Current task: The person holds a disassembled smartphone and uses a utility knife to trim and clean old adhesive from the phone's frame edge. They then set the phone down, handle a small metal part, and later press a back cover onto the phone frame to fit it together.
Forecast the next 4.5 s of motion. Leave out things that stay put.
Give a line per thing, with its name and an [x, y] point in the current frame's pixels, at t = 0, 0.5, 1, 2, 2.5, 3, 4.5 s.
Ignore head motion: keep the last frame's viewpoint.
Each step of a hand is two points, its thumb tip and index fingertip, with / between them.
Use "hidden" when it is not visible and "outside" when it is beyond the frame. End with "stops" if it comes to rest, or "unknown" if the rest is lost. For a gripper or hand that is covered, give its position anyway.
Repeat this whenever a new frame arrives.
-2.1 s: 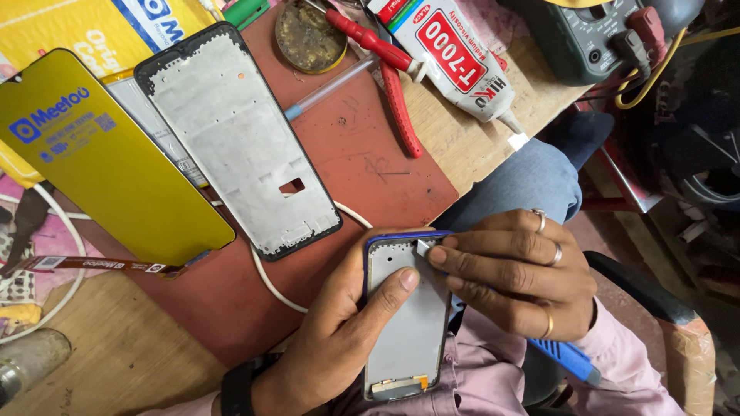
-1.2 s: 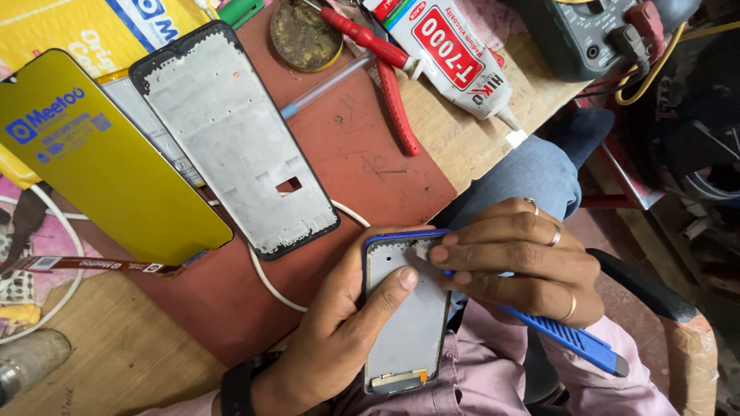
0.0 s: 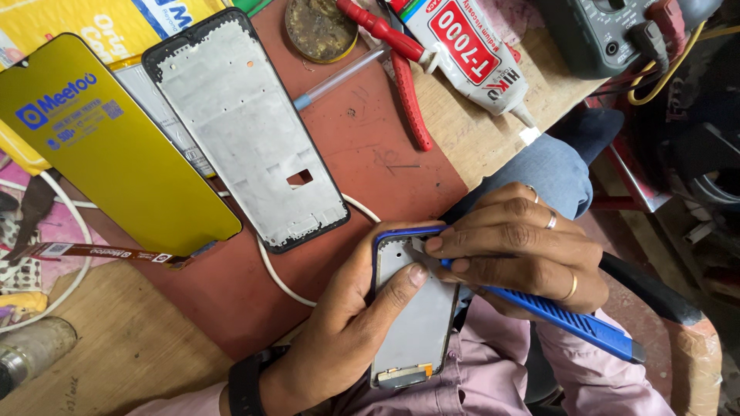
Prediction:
blue disassembled smartphone: [414, 309] [403, 302] [407, 314] [464, 298] [471, 286] [474, 282] [480, 309]
blue utility knife: [534, 305] [509, 298] [510, 312] [589, 292] [586, 278] [591, 273] [566, 315]
left hand: [416, 271]/[435, 239] [407, 266]/[426, 236] [410, 279]/[427, 245] [469, 263]/[482, 233] [475, 254]/[487, 224] [479, 250]/[489, 222] [485, 277]/[495, 244]
right hand: [438, 269]/[464, 261] [427, 266]/[447, 259] [423, 276]/[446, 270] [497, 266]/[524, 255] [507, 259]/[526, 246] [509, 251]/[531, 239] [507, 282]/[530, 284]

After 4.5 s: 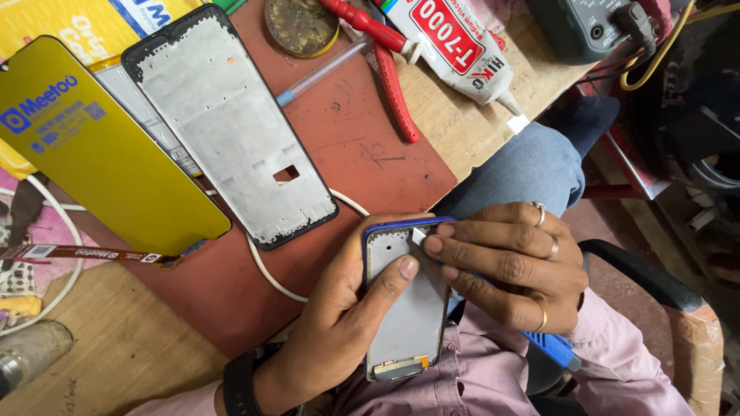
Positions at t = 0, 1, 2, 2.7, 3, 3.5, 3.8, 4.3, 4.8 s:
blue disassembled smartphone: [407, 300] [395, 337] [404, 345] [439, 306] [444, 303] [431, 311] [433, 311] [435, 337] [435, 349]
blue utility knife: [499, 303] [514, 350] [534, 362] [588, 309] [615, 284] [606, 272] [596, 291] [538, 351] [536, 351]
left hand: [410, 262]/[428, 224] [400, 294]/[421, 253] [404, 305]/[424, 259] [444, 266]/[459, 228] [447, 267]/[463, 229] [437, 274]/[450, 234] [437, 273]/[452, 234] [442, 299]/[456, 259] [439, 304]/[440, 239]
right hand: [437, 267]/[457, 269] [429, 291]/[451, 290] [449, 324]/[465, 315] [497, 283]/[509, 267] [501, 276]/[526, 259] [490, 275]/[519, 260] [487, 271]/[508, 265] [471, 305]/[494, 310] [477, 303]/[512, 322]

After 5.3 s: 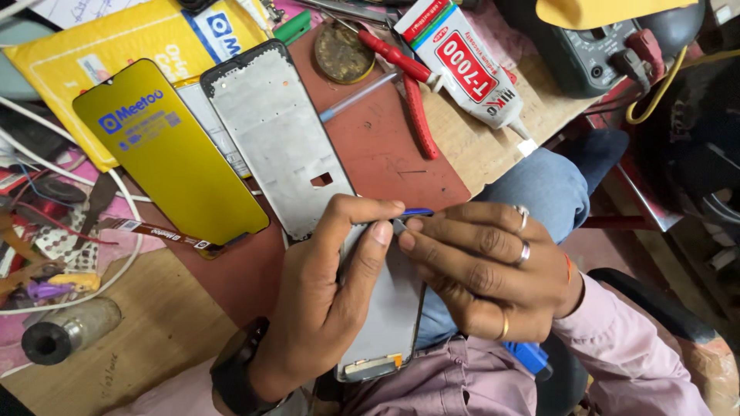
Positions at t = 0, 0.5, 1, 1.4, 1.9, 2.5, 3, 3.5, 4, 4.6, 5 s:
blue disassembled smartphone: [383, 297] [378, 290] [377, 286] [380, 286] [378, 285] [377, 286] [374, 283] [376, 279] [376, 278] [355, 298] [233, 315]
blue utility knife: [474, 303] [462, 293] [453, 288] [460, 286] [455, 284] [455, 283] [464, 281] [471, 254] [449, 240] [545, 268] [521, 284]
small thin metal part: hidden hidden hidden hidden hidden hidden hidden hidden hidden [452, 217] [427, 232]
left hand: [379, 230]/[390, 212] [383, 219]/[393, 210] [383, 214]/[389, 203] [381, 213]/[390, 202] [379, 211]/[388, 202] [378, 210]/[386, 202] [373, 206]/[382, 198] [371, 208]/[373, 192] [375, 213]/[365, 189] [351, 261]/[337, 229] [188, 308]/[168, 270]
right hand: [420, 258]/[455, 271] [419, 247]/[453, 270] [411, 248]/[422, 247] [417, 247]/[427, 243] [414, 243]/[426, 241] [415, 243]/[428, 242] [422, 245]/[433, 241] [420, 199]/[412, 184] [400, 188]/[408, 182] [472, 204]/[477, 206] [446, 223]/[453, 222]

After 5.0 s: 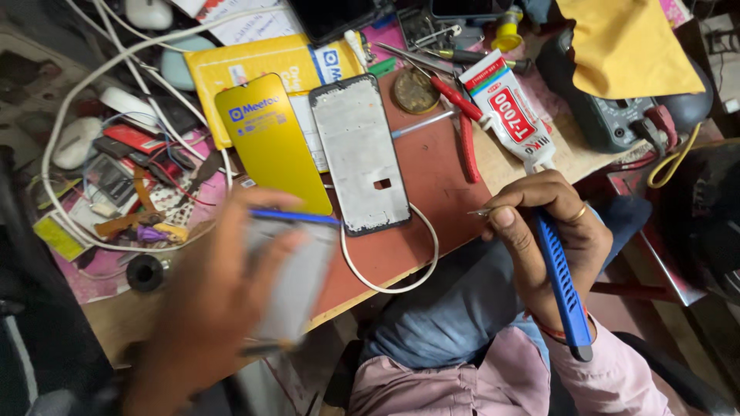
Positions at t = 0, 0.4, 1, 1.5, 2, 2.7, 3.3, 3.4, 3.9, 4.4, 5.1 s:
blue disassembled smartphone: [287, 280] [145, 181] [180, 163] stops
blue utility knife: [555, 260] [534, 264] [513, 254] [484, 275] [473, 259] [483, 254] [485, 253] [485, 253] [485, 255] [487, 234] [498, 239]
small thin metal part: [480, 213] [456, 211] [439, 207] [420, 226] [414, 220] [412, 220] [412, 217] [412, 216] [408, 218] [407, 213] [409, 211]
left hand: [290, 234]/[278, 205] [88, 95]/[48, 82] [146, 114]/[89, 81] [421, 251]/[414, 219] [396, 230]/[396, 217] [408, 244]/[406, 241] [389, 221]/[397, 206] [387, 220]/[395, 204] [393, 220]/[401, 205] [389, 212]/[401, 208] [393, 212]/[404, 204]
right hand: [497, 206]/[502, 207] [471, 206]/[476, 205] [456, 200]/[461, 196] [433, 221]/[443, 216] [432, 208]/[440, 207] [429, 209]/[427, 210] [429, 215]/[428, 213] [429, 215]/[428, 213] [424, 218]/[424, 216] [454, 214]/[438, 197] [432, 232]/[451, 213]

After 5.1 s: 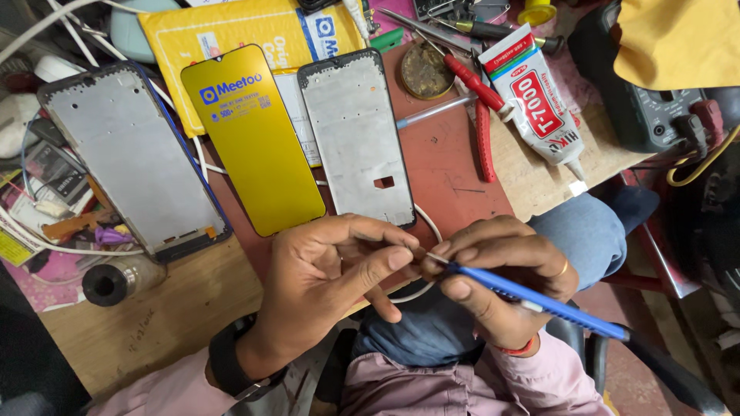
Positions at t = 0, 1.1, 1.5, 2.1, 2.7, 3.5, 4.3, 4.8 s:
blue utility knife: [530, 299] [479, 288] [477, 289] [479, 288] [474, 293] [475, 301] [484, 297] [485, 292]
small thin metal part: [417, 252] [407, 224] [405, 225] [407, 225] [406, 227] [407, 233] [409, 242] [409, 241]
left hand: [397, 254]/[411, 241] [397, 238]/[400, 215] [397, 236]/[400, 213] [398, 237]/[401, 215] [396, 240]/[399, 217] [398, 244]/[401, 222] [398, 255]/[404, 230] [397, 256]/[403, 231]
right hand: [446, 280]/[470, 258] [424, 252]/[446, 239] [419, 251]/[444, 242] [422, 249]/[441, 241] [419, 254]/[443, 247] [420, 259]/[444, 249] [427, 264]/[447, 252] [428, 263]/[445, 252]

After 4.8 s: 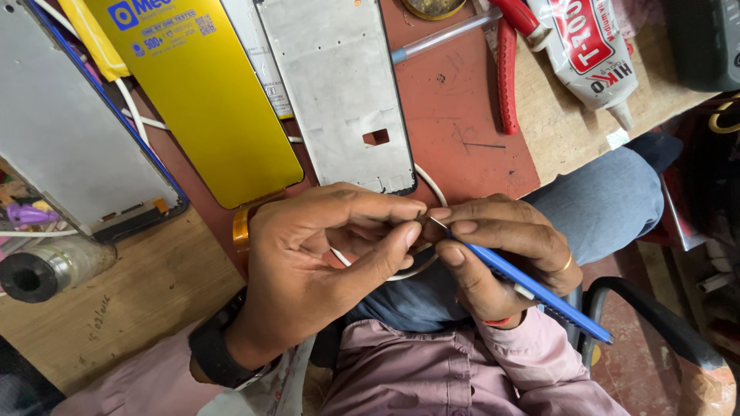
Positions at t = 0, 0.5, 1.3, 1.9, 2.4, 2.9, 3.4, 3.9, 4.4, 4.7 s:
blue utility knife: [521, 281] [522, 280] [525, 280] [522, 279] [525, 287] [525, 286] [523, 289] [521, 291] [510, 294] [508, 292]

